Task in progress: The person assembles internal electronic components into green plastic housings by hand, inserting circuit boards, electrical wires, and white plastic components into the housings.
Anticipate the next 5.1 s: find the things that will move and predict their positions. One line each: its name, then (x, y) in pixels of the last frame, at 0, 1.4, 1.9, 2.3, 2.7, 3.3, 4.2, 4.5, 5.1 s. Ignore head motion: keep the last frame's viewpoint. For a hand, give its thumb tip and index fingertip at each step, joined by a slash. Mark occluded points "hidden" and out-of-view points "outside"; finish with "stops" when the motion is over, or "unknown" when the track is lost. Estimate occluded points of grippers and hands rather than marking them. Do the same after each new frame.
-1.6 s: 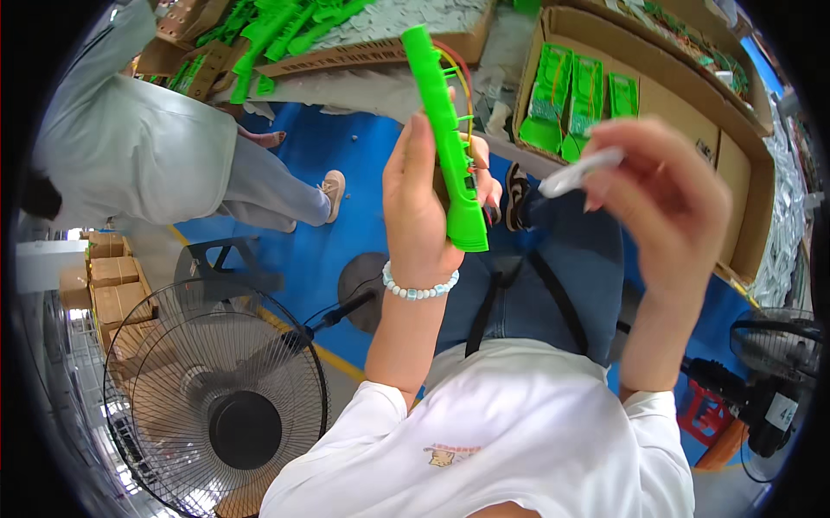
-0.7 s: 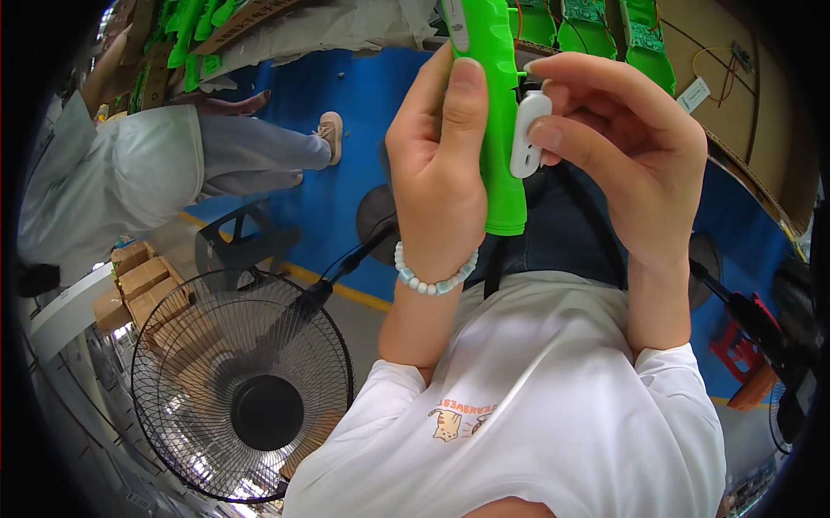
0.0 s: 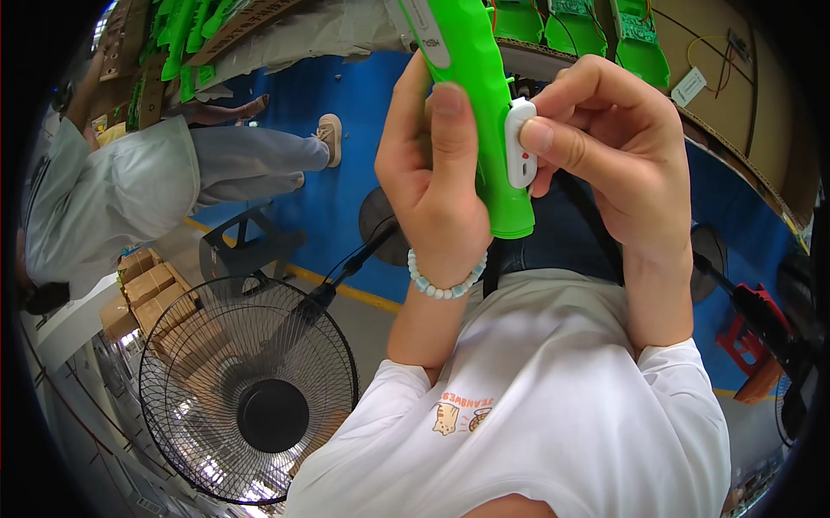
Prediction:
green plastic housing with wired board: (482, 104) (415, 80) (690, 19) outside stops
white oval plastic side panel: (520, 144) (470, 172) (675, 26) (661, 22) (648, 18) stops
left hand: (429, 91)/(465, 46) (411, 152)/(447, 36) (461, 94)/(461, 62) (480, 30)/outside (520, 13)/outside outside (497, 19)/outside (499, 31)/outside (497, 31)/outside
right hand: (528, 127)/(538, 117) (506, 191)/(529, 106) (688, 79)/(718, 56) (687, 87)/(691, 52) (785, 165)/(795, 153) (793, 180)/(790, 158) (795, 189)/(786, 180) (798, 191)/(791, 181) (793, 222)/(787, 213)

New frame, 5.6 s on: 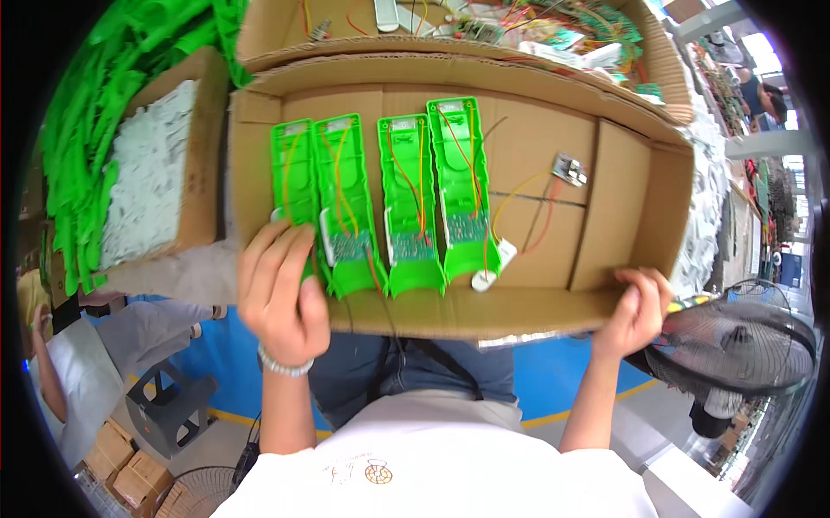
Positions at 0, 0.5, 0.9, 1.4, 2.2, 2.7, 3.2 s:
small circuit board with wires and white tab: (568, 168) (577, 152) (585, 138) (618, 215) (456, 320) (588, 352) (549, 215)
left hand: (308, 279)/(301, 234) (310, 265)/(280, 236) (313, 250)/(285, 224) (298, 279)/(264, 256) (404, 341)/(401, 299) unknown
right hand: (630, 291)/(623, 280) (559, 155)/(573, 146) (592, 151)/(589, 130) (667, 217)/(663, 198) (505, 317)/(491, 299) (635, 350)/(625, 324) (563, 198)/(563, 190)

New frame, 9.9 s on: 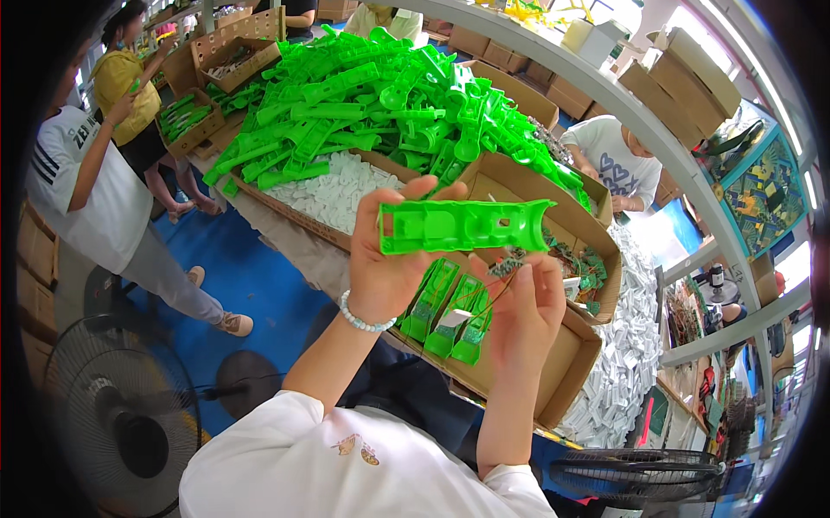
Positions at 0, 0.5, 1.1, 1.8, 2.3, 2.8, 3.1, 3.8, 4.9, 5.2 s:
small circuit board with wires and white tab: (506, 265) (488, 247) (491, 267) (431, 284) (437, 293) (452, 323) (469, 346) (518, 371) (447, 401) (432, 383)
green plastic housing shell: (464, 227) (463, 241) (443, 250) (432, 241) (448, 252) (475, 284) (495, 302) (551, 327) (464, 354) (457, 342)
left hand: (426, 254)/(403, 190) (431, 242)/(456, 218) (396, 243)/(434, 203) (410, 225)/(436, 215) (424, 282)/(427, 219) (435, 319)/(456, 256) (450, 338)/(474, 271) (503, 362)/(534, 308) (449, 372)/(455, 324) (433, 344)/(454, 311)
right hand: (523, 266)/(523, 259) (508, 246)/(506, 239) (508, 266)/(503, 263) (448, 282)/(449, 278) (454, 290)/(456, 287) (470, 323)/(479, 314) (487, 350)/(504, 311) (533, 371)/(542, 339) (529, 347)/(541, 342) (508, 318)/(517, 295)

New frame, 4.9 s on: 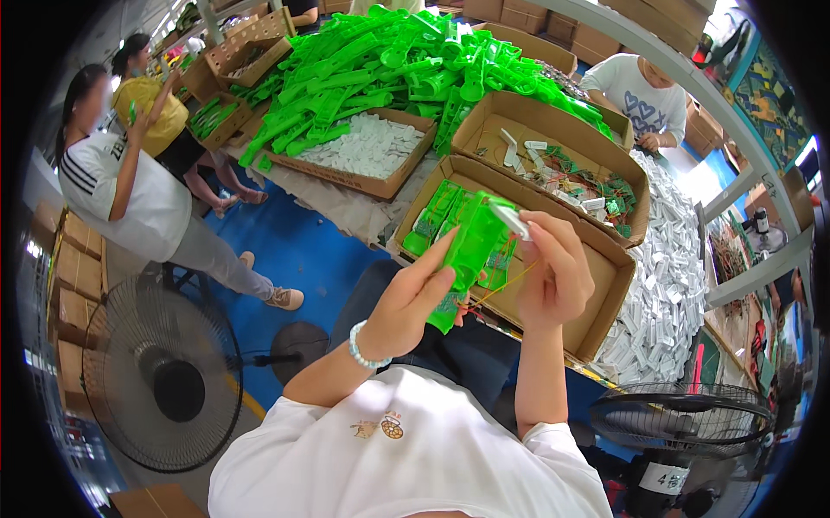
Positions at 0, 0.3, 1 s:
small circuit board with wires and white tab: (450, 302) (435, 285) (402, 244)
green plastic housing shell: (468, 256) (458, 242) (422, 209)
left hand: (450, 269)/(460, 231) (434, 244)/(459, 219) (402, 209)/(410, 207)
right hand: (529, 237)/(535, 224) (509, 216)/(507, 185) (434, 208)/(428, 200)

